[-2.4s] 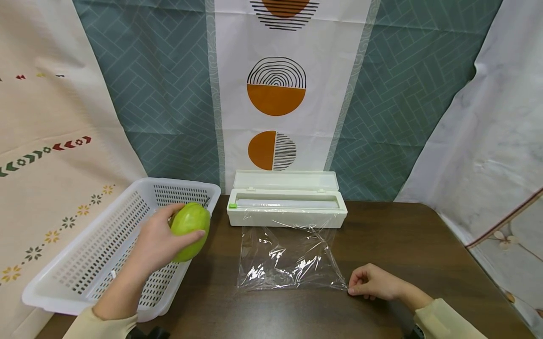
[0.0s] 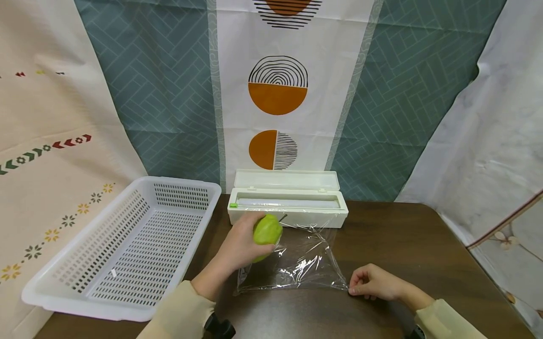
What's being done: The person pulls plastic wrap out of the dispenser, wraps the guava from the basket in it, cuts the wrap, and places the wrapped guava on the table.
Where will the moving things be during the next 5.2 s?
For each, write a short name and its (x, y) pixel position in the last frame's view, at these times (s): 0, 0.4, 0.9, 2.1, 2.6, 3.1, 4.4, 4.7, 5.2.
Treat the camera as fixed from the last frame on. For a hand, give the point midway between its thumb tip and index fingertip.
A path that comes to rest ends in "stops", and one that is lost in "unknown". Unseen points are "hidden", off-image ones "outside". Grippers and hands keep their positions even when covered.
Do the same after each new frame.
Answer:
green guava: (266, 234) (278, 234) (291, 235) (301, 246) (301, 250) (300, 251) (295, 250) stops
clear plastic wrap sheet: (289, 256) (290, 257) (290, 262) (292, 268) (292, 271) (293, 272) (293, 261) (293, 259) (294, 252)
left hand: (269, 232) (280, 233) (293, 236) (302, 247) (301, 248) (299, 249) (259, 291) (255, 290) (252, 277)
right hand: (350, 294) (349, 293) (350, 293) (350, 293) (349, 293) (349, 293) (352, 289) (355, 284) (354, 273)

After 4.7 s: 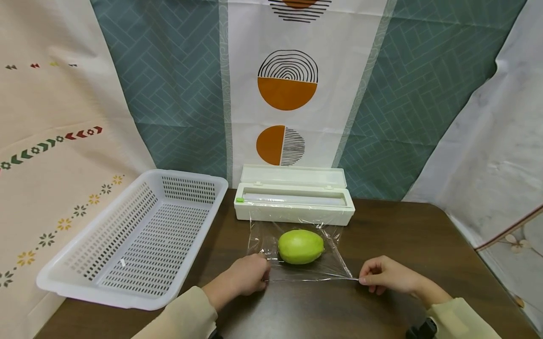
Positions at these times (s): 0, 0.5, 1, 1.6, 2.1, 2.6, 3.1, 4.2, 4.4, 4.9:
clear plastic wrap sheet: (299, 255) (300, 248) (301, 242) (299, 243) (294, 241) (296, 243) (298, 244) (303, 241) (302, 239) (297, 234)
left hand: (260, 285) (258, 272) (258, 256) (258, 254) (258, 254) (264, 250) (289, 252) (293, 248) (293, 246) (292, 239)
right hand: (360, 283) (360, 272) (355, 256) (310, 250) (297, 248) (296, 248) (295, 246) (296, 234) (303, 228) (301, 239)

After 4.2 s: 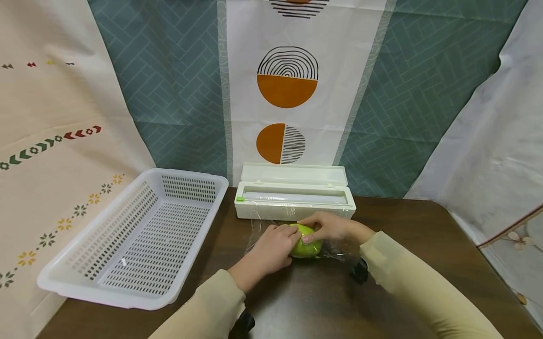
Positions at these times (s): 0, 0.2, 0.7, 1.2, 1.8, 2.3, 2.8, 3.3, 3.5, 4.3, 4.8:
green guava: (305, 241) (303, 239) (297, 235) (300, 232) (300, 231) (299, 230) (296, 228) (301, 228) (301, 228) (303, 237) (304, 245)
clear plastic wrap sheet: (304, 239) (303, 237) (298, 232) (300, 229) (300, 229) (299, 227) (296, 225) (301, 225) (301, 225) (302, 227) (302, 232)
left hand: (294, 246) (294, 244) (293, 237) (294, 233) (292, 237) (292, 232) (294, 227) (295, 228) (294, 228) (296, 238) (297, 248)
right hand: (297, 233) (304, 226) (302, 237) (302, 235) (301, 231) (301, 236) (299, 229) (299, 227) (299, 228) (299, 240) (300, 249)

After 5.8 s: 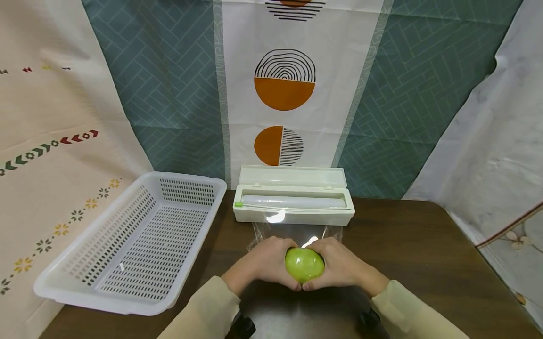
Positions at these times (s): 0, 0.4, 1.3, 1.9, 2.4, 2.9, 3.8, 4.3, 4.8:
green guava: (305, 265) (304, 270) (302, 263) (303, 259) (304, 253) (305, 248) (303, 236) (304, 240) (304, 247)
clear plastic wrap sheet: (300, 240) (299, 241) (298, 235) (298, 232) (299, 228) (300, 228) (303, 227) (302, 229) (302, 232)
left hand: (297, 271) (297, 277) (294, 268) (297, 255) (299, 253) (295, 249) (296, 236) (296, 239) (295, 249)
right hand: (302, 275) (305, 282) (297, 265) (298, 261) (298, 253) (300, 250) (304, 240) (305, 243) (305, 251)

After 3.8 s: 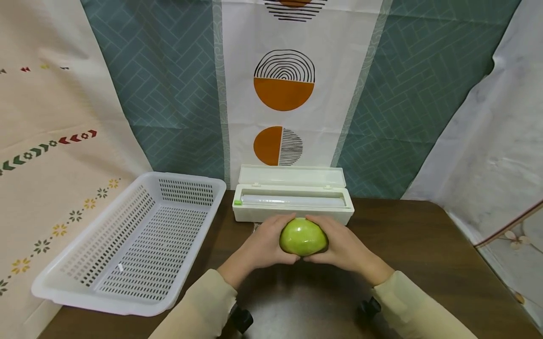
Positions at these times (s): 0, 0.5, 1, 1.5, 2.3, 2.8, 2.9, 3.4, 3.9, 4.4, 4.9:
green guava: (303, 236) (303, 240) (303, 247) (305, 254) (304, 257) (302, 256) (301, 255) (299, 251) (299, 247) (297, 243) (296, 242)
left hand: (295, 236) (295, 239) (295, 249) (297, 258) (296, 259) (294, 258) (294, 257) (294, 247) (294, 249) (291, 247) (291, 243)
right hand: (303, 240) (304, 243) (305, 251) (304, 259) (303, 260) (300, 257) (299, 260) (297, 256) (296, 250) (295, 247) (294, 244)

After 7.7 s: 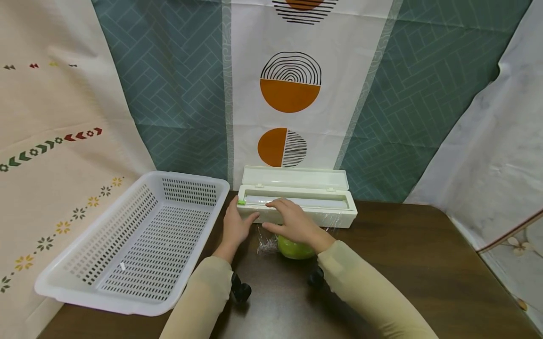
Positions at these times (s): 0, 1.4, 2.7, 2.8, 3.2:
right hand: (262, 216) (241, 203) (249, 204) stops

